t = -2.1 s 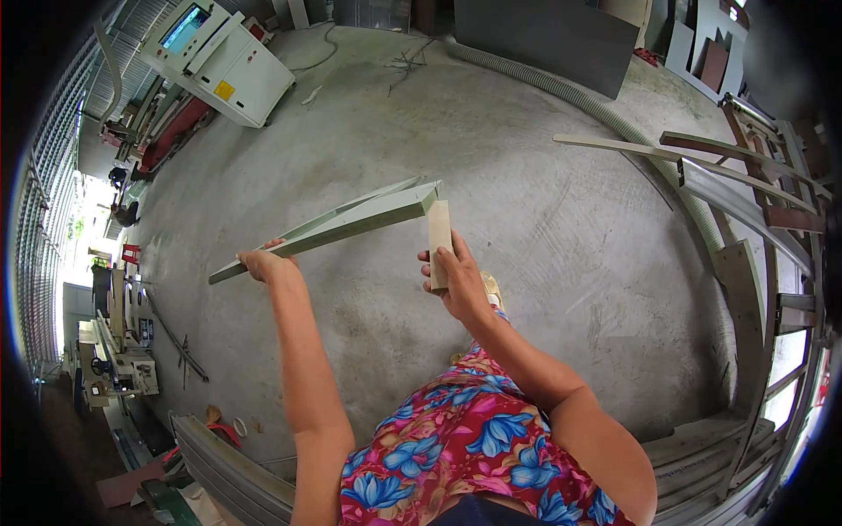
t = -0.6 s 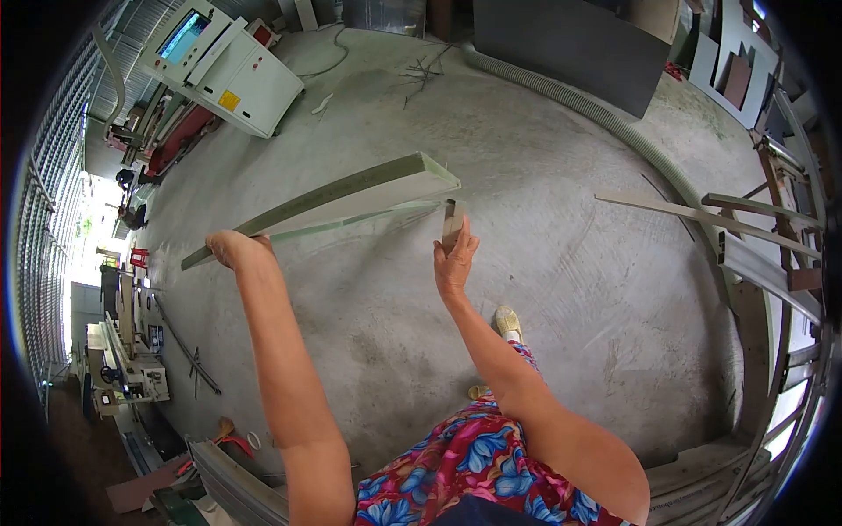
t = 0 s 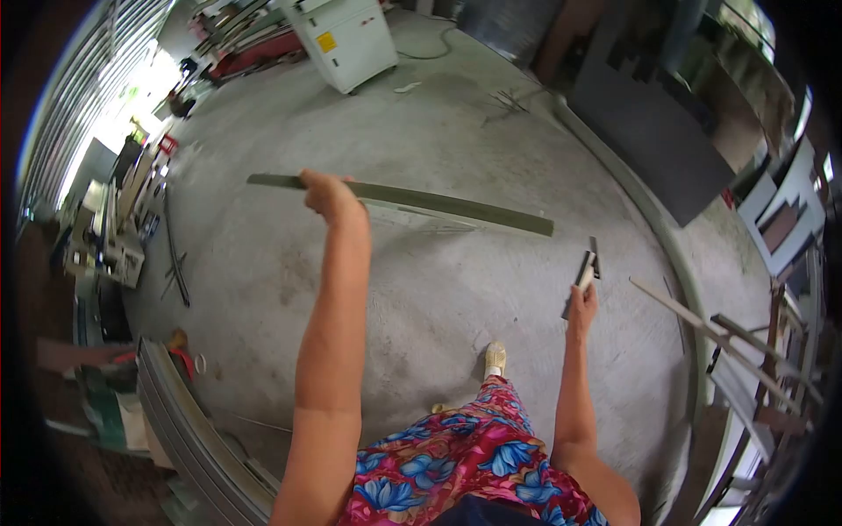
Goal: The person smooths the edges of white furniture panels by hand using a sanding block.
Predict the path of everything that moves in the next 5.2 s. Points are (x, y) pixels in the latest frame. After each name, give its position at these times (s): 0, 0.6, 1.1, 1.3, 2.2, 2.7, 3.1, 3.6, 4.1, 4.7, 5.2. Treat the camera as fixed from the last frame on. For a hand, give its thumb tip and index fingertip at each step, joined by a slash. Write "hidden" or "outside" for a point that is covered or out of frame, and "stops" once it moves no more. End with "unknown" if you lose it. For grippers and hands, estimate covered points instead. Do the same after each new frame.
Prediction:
white furniture panel with rectangular cutout: (388, 199) (392, 217) (473, 246) (486, 260) (493, 241) (502, 211) (497, 213) (486, 201) (450, 220) (415, 229) (416, 220)
sanding block with scraper blade: (581, 280) (589, 256) (549, 251) (533, 207) (533, 139) (535, 179) (534, 225) (544, 387) (534, 186) (435, 106) (438, 161)
left hand: (304, 173)/(327, 181) (340, 157)/(354, 160) (440, 150)/(478, 176) (468, 158)/(495, 190) (468, 123)/(505, 151) (470, 101)/(501, 123) (459, 101)/(489, 118) (433, 97)/(462, 114) (422, 118)/(440, 139) (405, 129)/(410, 141) (408, 126)/(406, 138)
right hand: (574, 287)/(578, 281) (586, 263)/(583, 233) (559, 259)/(553, 218) (541, 213)/(538, 174) (531, 132)/(530, 115) (538, 179)/(532, 157) (546, 240)/(543, 208) (554, 412)/(548, 373) (555, 194)/(526, 167) (443, 102)/(423, 94) (452, 172)/(431, 160)

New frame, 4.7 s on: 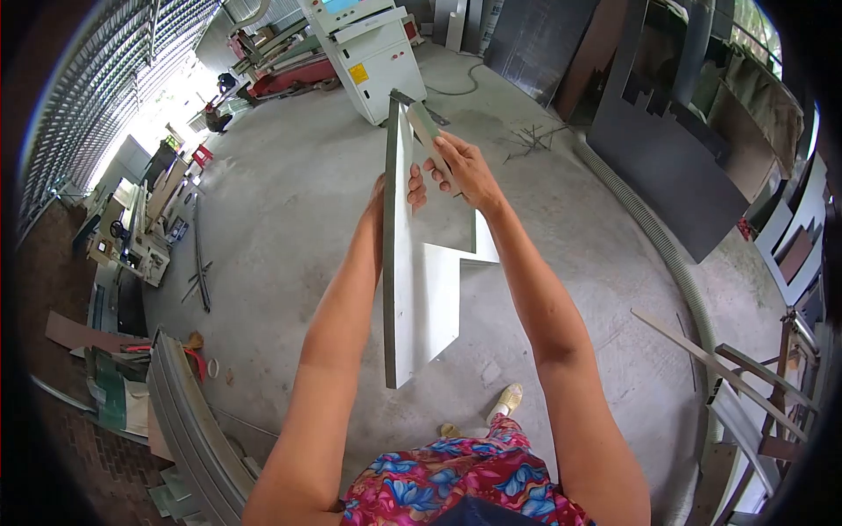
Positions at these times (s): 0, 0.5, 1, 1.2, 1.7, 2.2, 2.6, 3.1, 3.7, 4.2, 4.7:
white furniture panel with rectangular cutout: (414, 250) (417, 243) (421, 251) (425, 258) (423, 278) (428, 263) (443, 205) (446, 153) (502, 148) (571, 170) (530, 138)
sanding block with scraper blade: (433, 143) (431, 190) (442, 292) (446, 353) (562, 396) (577, 349) (622, 252) (588, 144) (438, 50) (550, 56) (552, 77)
left hand: (409, 162)/(414, 174) (413, 160)/(411, 171) (411, 164)/(420, 169) (411, 166)/(421, 171) (407, 185)/(414, 196) (378, 173)/(392, 184) (344, 184)/(352, 169) (355, 132)/(377, 128) (485, 71)/(503, 77) (470, 189)/(476, 201) (470, 184)/(481, 181)
right hand: (438, 140)/(424, 133) (441, 200)/(427, 190) (452, 307)/(439, 283) (456, 369)/(445, 340) (563, 401)/(552, 398) (568, 357)/(566, 344) (604, 268)/(613, 244) (550, 142)/(578, 117) (443, 65)/(443, 42) (542, 68)/(548, 54) (532, 80)/(543, 76)

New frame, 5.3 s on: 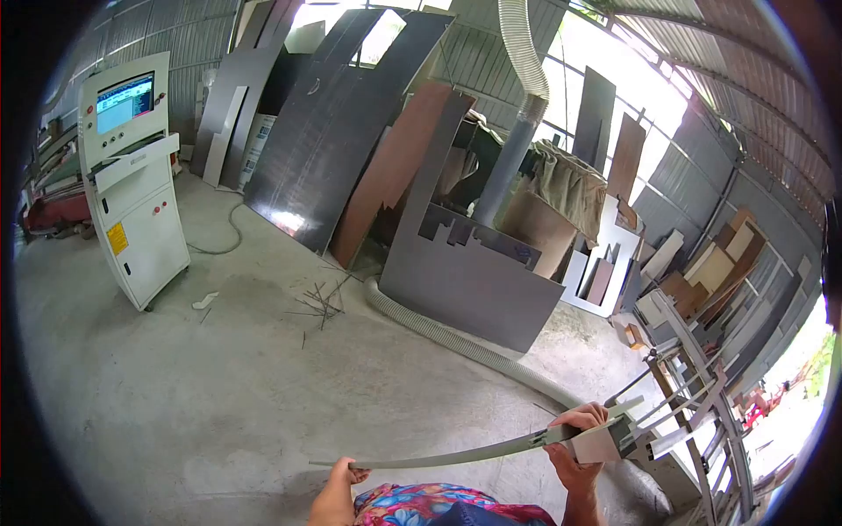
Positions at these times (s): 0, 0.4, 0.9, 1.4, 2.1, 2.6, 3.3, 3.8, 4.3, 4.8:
white furniture panel with rectangular cutout: (474, 455) (460, 442) (439, 435) (329, 479) (239, 411) (396, 403) (370, 485) (369, 521) outside outside
sanding block with scraper blade: (600, 442) (636, 383) (635, 322) (540, 381) (442, 395) (427, 404) (391, 423) (383, 418) (521, 460) (556, 484)
left hand: (351, 460)/(361, 463) (317, 470)/(331, 471) (300, 492)/(302, 491) (219, 521)/(220, 525) (291, 470)/(287, 475) (364, 460)/(356, 444) outside outside outside outside
right hand: (539, 441)/(556, 427) (543, 408)/(558, 380) (585, 345)/(571, 329) (544, 380)/(523, 377) (432, 396)/(418, 398) (435, 346)/(429, 319) (383, 439)/(365, 437) (377, 425)/(360, 426) (526, 467)/(506, 469) (574, 482)/(545, 469)

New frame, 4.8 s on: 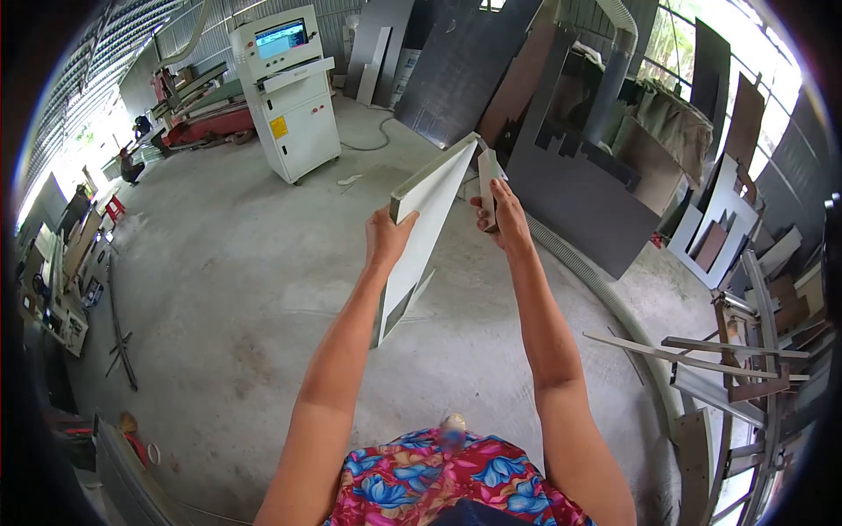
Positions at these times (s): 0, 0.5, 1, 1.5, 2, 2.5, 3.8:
white furniture panel with rectangular cutout: (421, 237) (435, 222) (431, 213) (454, 231) (423, 281) (426, 285) (432, 255)
sanding block with scraper blade: (489, 187) (490, 189) (439, 259) (535, 196) (550, 202) (522, 287) (557, 172)
left hand: (416, 213)/(407, 210) (430, 220)/(420, 223) (430, 220)/(425, 224) (456, 237)/(449, 232) (473, 254)/(467, 244) (481, 259)/(475, 248) (466, 260)/(458, 235)
right hand: (496, 179)/(485, 173) (496, 180)/(487, 176) (443, 254)/(437, 242) (535, 180)/(530, 178) (545, 189)/(544, 193) (524, 277)/(521, 274) (571, 182)/(558, 159)

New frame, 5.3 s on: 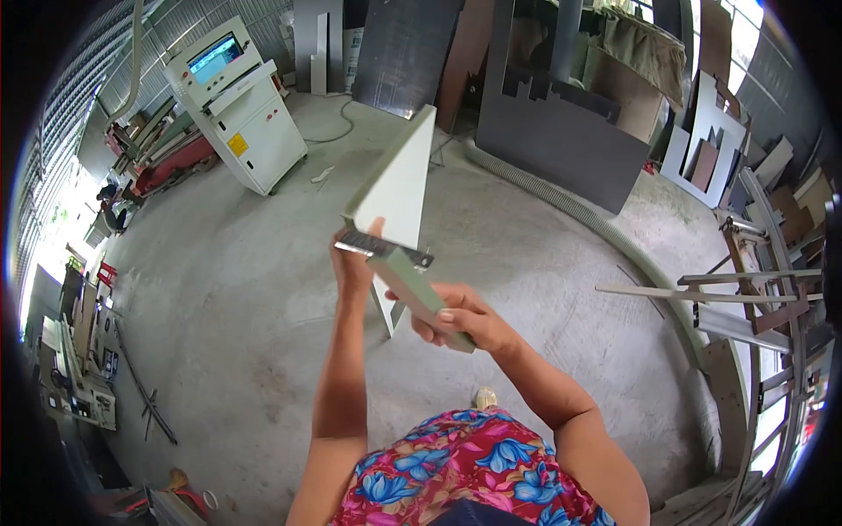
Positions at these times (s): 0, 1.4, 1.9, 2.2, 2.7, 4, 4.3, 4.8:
white furniture panel with rectangular cutout: (395, 210) (308, 346) (302, 373) (310, 378) (325, 358) (339, 369) (329, 368) (337, 434)
sanding block with scraper blade: (418, 296) (221, 327) (299, 397) (320, 381) (367, 330) (405, 312) (406, 315) (424, 343)
left hand: (379, 221)/(375, 230) (228, 360)/(212, 351) (242, 434)/(227, 441) (259, 449)/(247, 457) (261, 451)/(250, 461) (266, 477)/(256, 477) (267, 468)/(255, 468) (333, 509)/(318, 504)
right hand: (442, 307)/(401, 292) (234, 355)/(222, 319) (324, 406)/(300, 377) (344, 386)/(321, 364) (382, 337)/(367, 320) (398, 307)/(400, 313) (400, 309)/(403, 318) (417, 338)/(421, 347)

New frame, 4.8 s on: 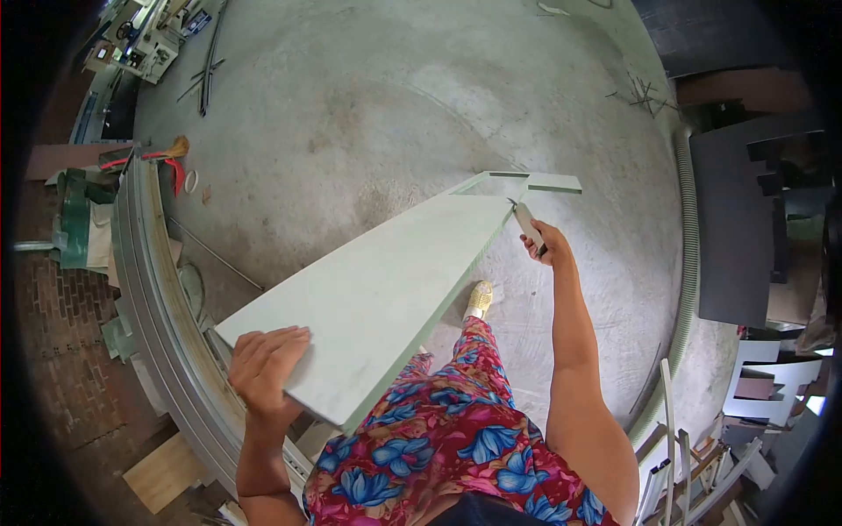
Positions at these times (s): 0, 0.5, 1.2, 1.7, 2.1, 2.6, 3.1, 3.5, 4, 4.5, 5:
white furniture panel with rectangular cutout: (408, 270) (370, 358) (403, 393) (427, 401) (457, 320) (415, 202) (408, 190) (415, 195) (415, 186) (369, 205) (316, 283)
sanding block with scraper blade: (530, 229) (518, 320) (472, 437) (475, 502) (596, 390) (547, 216) (497, 154) (478, 143) (483, 143) (455, 158) (374, 224)
left hand: (315, 357)/(303, 343) (360, 419)/(361, 414) (383, 423)/(386, 422) (406, 435)/(390, 420) (389, 331)/(366, 286) (263, 271)/(245, 269) (224, 328)/(193, 331) (222, 330)/(209, 362) (225, 306)/(218, 331) (241, 291)/(227, 295) (252, 318)/(251, 319)
right hand: (532, 219)/(523, 228) (524, 315)/(512, 316) (487, 447)/(467, 439) (496, 520)/(467, 504) (605, 402)/(591, 387) (556, 217)/(541, 214) (499, 149)/(494, 152) (480, 135)/(476, 139) (486, 137)/(481, 140) (459, 150)/(453, 152) (375, 224)/(372, 213)

